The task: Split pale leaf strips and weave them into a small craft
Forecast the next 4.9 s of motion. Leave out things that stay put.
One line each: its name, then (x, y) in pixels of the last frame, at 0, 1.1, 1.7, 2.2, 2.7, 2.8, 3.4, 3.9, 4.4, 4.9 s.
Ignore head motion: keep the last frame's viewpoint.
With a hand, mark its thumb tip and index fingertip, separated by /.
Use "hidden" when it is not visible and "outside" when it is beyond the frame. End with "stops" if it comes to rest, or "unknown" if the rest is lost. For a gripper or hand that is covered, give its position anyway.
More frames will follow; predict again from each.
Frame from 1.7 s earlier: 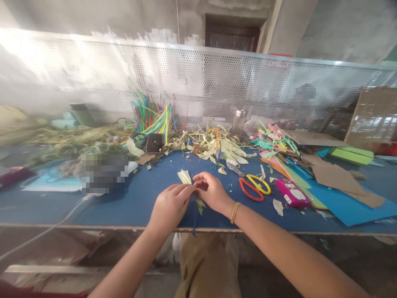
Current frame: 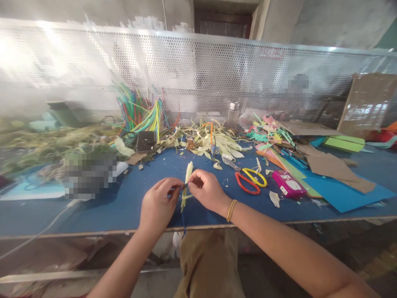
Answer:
bundle of pale leaf strips: (187, 184) (187, 187) (187, 191) (187, 194) (187, 190) stops
thin blue string: (183, 211) (183, 208) (175, 203) (176, 196) (185, 192) (186, 192) (185, 190) (196, 174) (184, 189) (184, 190)
left hand: (178, 187)/(183, 187) (176, 194)/(180, 195) (179, 185)/(182, 192) (182, 186)/(179, 200) (188, 192)/(187, 190) (189, 193)/(186, 192) (186, 190)/(182, 192) stops
right hand: (191, 185)/(190, 186) (198, 179)/(199, 182) (186, 184)/(190, 188) (187, 187)/(191, 191) (186, 184)/(189, 188) (186, 182)/(187, 187) (187, 195)/(191, 196) (211, 161)/(212, 162) (183, 194)/(182, 194) (186, 192)/(189, 197)

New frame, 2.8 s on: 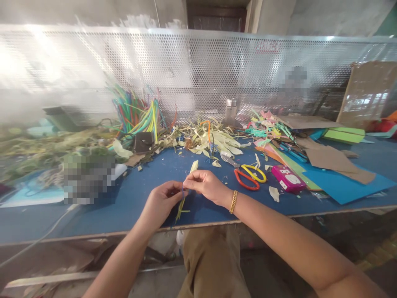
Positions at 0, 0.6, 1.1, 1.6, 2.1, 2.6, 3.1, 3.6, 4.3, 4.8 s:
thin blue string: (184, 191) (184, 189) (194, 172) (183, 188) (183, 189) (183, 189) hidden hidden hidden hidden
left hand: (188, 192)/(185, 191) (184, 188)/(181, 191) (184, 189)/(181, 193) (183, 186)/(181, 190) (182, 188)/(181, 193) (183, 190)/(176, 188) (182, 192)/(179, 190) (179, 191)/(182, 192) (182, 195)/(183, 191) (180, 190)/(179, 192)
right hand: (184, 181)/(186, 186) (186, 193)/(189, 195) (208, 159)/(210, 159) (182, 193)/(180, 193) (185, 191)/(188, 196) (184, 185)/(187, 190) (184, 189)/(188, 192) (186, 190)/(188, 191) (186, 191)/(186, 194) (185, 192)/(186, 195)

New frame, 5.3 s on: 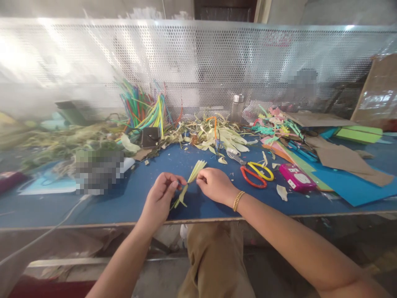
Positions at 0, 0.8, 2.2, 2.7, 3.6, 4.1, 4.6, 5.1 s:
bundle of pale leaf strips: (189, 182) (193, 186) (202, 200) (193, 204) (195, 201) (196, 192) (196, 192) (198, 190)
thin blue string: (187, 185) (190, 190) hidden hidden hidden (172, 199) (172, 201) (181, 217)
left hand: (179, 182)/(178, 186) (184, 186)/(183, 191) (200, 215)/(199, 210) (196, 203)/(192, 203) (201, 200)/(198, 198) (200, 201)/(195, 197) (198, 200)/(193, 197) (194, 196)/(200, 190)
right hand: (200, 181)/(202, 185) (200, 171)/(206, 177) (199, 209)/(200, 207) (197, 202)/(200, 198) (186, 204)/(190, 210) (203, 195)/(203, 197) (198, 205)/(200, 204) (201, 191)/(195, 191)

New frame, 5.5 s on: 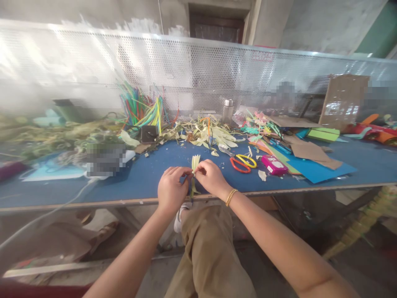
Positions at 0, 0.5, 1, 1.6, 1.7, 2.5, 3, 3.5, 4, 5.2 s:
bundle of pale leaf strips: (194, 172) (195, 173) (195, 174) (195, 180) (197, 178) (201, 176) (196, 172) (192, 165) (190, 149) (189, 150)
thin blue string: (191, 177) (191, 177) (185, 175) (194, 170) (192, 176) (186, 175) (180, 176) (179, 176) (180, 185) (199, 163)
scissors with red and yellow handles: (239, 161) (239, 161) (239, 161) (239, 161) (239, 161) (239, 160) (226, 159) (207, 163) (208, 155) (214, 153)
left hand: (190, 176)/(193, 173) (187, 179)/(188, 182) (182, 165)/(183, 177) (200, 173)/(198, 169) (204, 174)/(201, 173) (197, 168)/(194, 173) (179, 161)/(180, 166) (176, 166)/(180, 172) (185, 182)/(189, 186) (197, 166)/(195, 168)
right hand: (199, 173)/(197, 175) (211, 170)/(209, 173) (199, 164)/(203, 167) (198, 167)/(200, 169) (198, 166)/(199, 169) (244, 166)/(244, 156) (214, 164)/(215, 159) (190, 171)/(200, 160) (197, 167)/(204, 152) (200, 163)/(211, 150)

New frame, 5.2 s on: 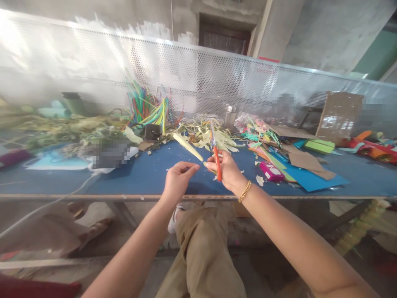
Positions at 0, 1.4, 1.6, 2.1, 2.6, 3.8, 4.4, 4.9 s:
bundle of pale leaf strips: (193, 151) (190, 163) (193, 164) (193, 162) (186, 155) (182, 159) (182, 160) (178, 159)
thin blue string: (202, 164) (198, 173) (200, 174) (200, 173) (197, 166) (194, 169) stops
scissors with red and yellow handles: (216, 156) (227, 205) (226, 203) (229, 202) (251, 156) (236, 160) stops
left hand: (200, 166)/(197, 168) (196, 173)/(194, 176) (198, 174)/(197, 176) (197, 172)/(197, 175) (193, 167)/(195, 167) (192, 170)/(194, 170) (192, 171)/(195, 170) (189, 170)/(192, 169)
right hand: (204, 164)/(213, 153) (218, 209)/(219, 212) (218, 205)/(217, 209) (224, 204)/(217, 204) (250, 146)/(244, 153) (242, 156)/(241, 157) (241, 174)/(236, 174) (259, 175)/(260, 177)

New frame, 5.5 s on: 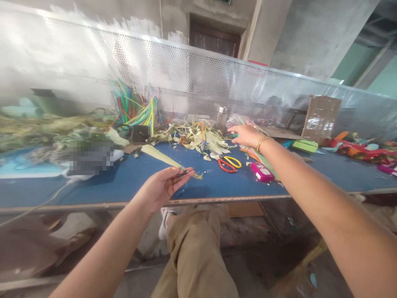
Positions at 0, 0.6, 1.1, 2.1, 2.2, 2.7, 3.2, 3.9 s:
bundle of pale leaf strips: (167, 161) (213, 142) (200, 139) (202, 143) (200, 143) (192, 140) (195, 140) (176, 136)
left hand: (180, 172)/(182, 171) (177, 129)/(180, 132) (201, 139)/(199, 143) (202, 145)/(199, 144) (202, 146)/(200, 144) (194, 143)/(189, 146) (195, 144)/(190, 145) (182, 140)/(178, 141)
right hand: (232, 144)/(227, 137) (211, 139)/(213, 142) (200, 138)/(201, 141) (203, 142)/(204, 142) (204, 141)/(204, 141) (199, 142)/(200, 143) (197, 140)/(200, 145) (192, 159)/(184, 158)

